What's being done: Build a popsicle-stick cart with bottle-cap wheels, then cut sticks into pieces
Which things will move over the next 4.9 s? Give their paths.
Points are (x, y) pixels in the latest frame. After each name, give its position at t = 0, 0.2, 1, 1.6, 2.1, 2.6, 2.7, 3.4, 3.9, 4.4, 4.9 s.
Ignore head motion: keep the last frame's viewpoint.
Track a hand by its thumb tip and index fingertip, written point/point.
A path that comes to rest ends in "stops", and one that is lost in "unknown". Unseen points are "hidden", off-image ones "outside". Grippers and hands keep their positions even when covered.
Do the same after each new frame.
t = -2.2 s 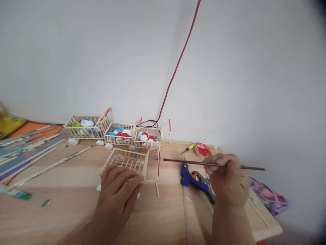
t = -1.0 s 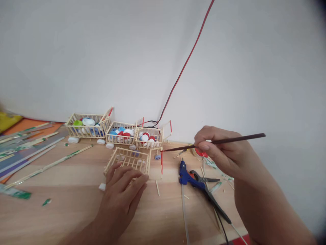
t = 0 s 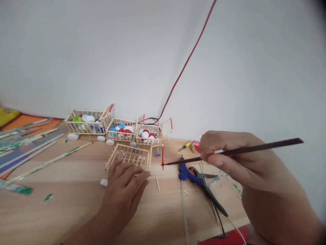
dark red paintbrush: (232, 152) (240, 149) (198, 120) (203, 122) (212, 151) (214, 157) (212, 156) (209, 158) (213, 164) (208, 156) (209, 158)
empty stick cart with red handle and white wheels: (130, 161) (131, 161) (130, 161) (130, 161) (135, 160) (139, 157) stops
right hand: (208, 159)/(211, 168) (213, 153)/(216, 164) (188, 121)/(190, 129) (195, 125)/(193, 131) (222, 148)/(211, 151) (211, 151)/(205, 156) (210, 150)/(202, 155) (207, 154)/(199, 156) (214, 159)/(203, 164) (208, 151)/(199, 155) (207, 153)/(199, 157)

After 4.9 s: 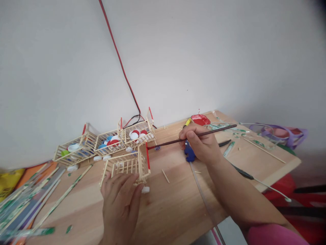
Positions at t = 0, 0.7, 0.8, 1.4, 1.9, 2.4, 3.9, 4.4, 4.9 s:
dark red paintbrush: (193, 137) (195, 142) (195, 143) (192, 137) (191, 140) (190, 135) (186, 125) (184, 129) (197, 155)
empty stick cart with red handle and white wheels: (123, 168) (123, 169) (123, 169) (122, 171) (121, 172) (116, 177) hidden hidden (123, 176)
left hand: (137, 185)/(138, 177) (137, 185)/(139, 177) (137, 184)/(139, 176) (135, 185)/(139, 178) (134, 186)/(139, 179) (119, 184)/(113, 175) unknown
right hand: (187, 133)/(183, 140) (195, 136)/(189, 145) (195, 136)/(189, 144) (188, 134)/(182, 139) (190, 135)/(185, 141) (194, 128)/(186, 135) (177, 122)/(175, 131) (169, 132)/(168, 138) (186, 149)/(177, 151)

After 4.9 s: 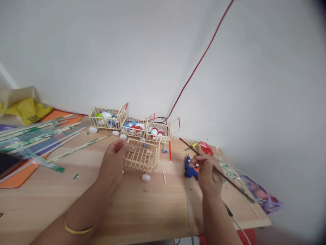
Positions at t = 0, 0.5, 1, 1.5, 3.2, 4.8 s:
dark red paintbrush: (214, 168) (191, 175) (181, 164) (186, 160) (187, 149) (190, 162)
empty stick cart with red handle and white wheels: (141, 156) (139, 157) (140, 156) (143, 158) (160, 190) (155, 149)
left hand: (130, 143)/(125, 141) (135, 143)/(130, 136) (132, 169)/(131, 131) (129, 169)/(136, 138) unknown
right hand: (206, 160)/(196, 158) (175, 170)/(185, 163) (162, 170)/(176, 156) (172, 164)/(183, 153) (197, 200)/(176, 142) (176, 164)/(185, 158)

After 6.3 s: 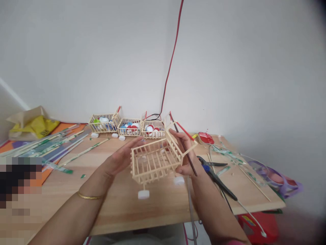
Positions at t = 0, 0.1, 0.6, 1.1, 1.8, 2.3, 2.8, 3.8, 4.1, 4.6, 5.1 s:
dark red paintbrush: (183, 145) (187, 142) (185, 142) (198, 142) (190, 147) (226, 144) (159, 162) (126, 132) (128, 133) (131, 135) (132, 135)
empty stick cart with red handle and white wheels: (156, 159) (158, 153) (156, 150) (147, 142) (146, 145) (154, 151) (159, 157) (166, 149) (186, 136) (176, 130) (175, 129)
left hand: (117, 157)/(143, 137) (120, 164)/(142, 134) (146, 170)/(145, 138) (136, 154)/(141, 136) (132, 150)/(142, 139) (145, 166)/(143, 140) (145, 161)/(140, 139) (134, 146)/(134, 152) (135, 147)/(135, 152) (138, 147)/(137, 151) (139, 148)/(138, 152)
right hand: (180, 174)/(176, 135) (180, 168)/(181, 132) (174, 171)/(180, 134) (191, 144)/(193, 135) (178, 149)/(183, 142) (212, 137)/(216, 133) (160, 165)/(149, 154) (171, 161)/(169, 160) (189, 142)/(188, 143) (179, 133)/(179, 135) (179, 134)/(177, 133)

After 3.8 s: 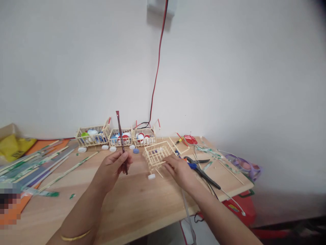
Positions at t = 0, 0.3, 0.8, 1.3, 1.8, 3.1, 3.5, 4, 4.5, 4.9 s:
dark red paintbrush: (122, 142) (122, 143) (123, 145) (124, 145) (127, 143) (142, 153) (193, 143) (191, 139) stops
empty stick cart with red handle and white wheels: (158, 154) (174, 140) (165, 136) (164, 135) (167, 137) stops
left hand: (129, 154)/(129, 160) (131, 154)/(131, 160) (133, 154)/(132, 159) (134, 155)/(133, 160) (137, 156)/(136, 161) (150, 168)/(154, 162) (152, 172)/(153, 167) (153, 174)/(153, 173) (152, 174)/(151, 172) (129, 159)/(130, 157)
right hand: (164, 164)/(162, 163) (177, 145)/(176, 146) (168, 138)/(168, 140) (168, 139)/(166, 139) (165, 160)/(165, 161) (147, 175)/(150, 173) (193, 147)/(193, 146) (186, 140)/(188, 144) (191, 142)/(193, 142) (178, 160)/(177, 157)

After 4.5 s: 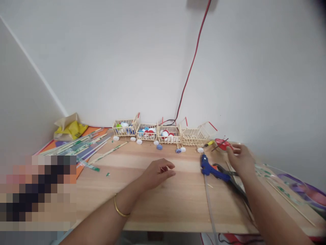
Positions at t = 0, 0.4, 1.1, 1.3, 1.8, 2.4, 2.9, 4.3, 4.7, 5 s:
pair of wooden chopsticks: (111, 152) (111, 152) (111, 152) (111, 152) (113, 150) (144, 145) (161, 180) (191, 178) (177, 190) (168, 185)
clear green-printed chopstick wrapper: (111, 152) (111, 152) (111, 152) (111, 152) (113, 150) (144, 146) (162, 186) (103, 163) (102, 166) (101, 169)
left hand: (175, 173)/(174, 171) (153, 153)/(154, 151) (140, 169)/(139, 162) (144, 173)/(144, 168) (111, 152)/(109, 156) (143, 155)/(145, 149) (161, 182)/(165, 180) (99, 165)/(97, 164) (107, 163)/(110, 154) (167, 183)/(168, 185)
right hand: (224, 146)/(228, 147) (205, 164)/(204, 161) (230, 159)/(226, 149) (223, 156)/(220, 145) (225, 153)/(228, 142) (190, 152)/(186, 144) (158, 171)/(159, 176) (200, 162)/(190, 166) (182, 162)/(178, 168) (175, 162)/(170, 168)

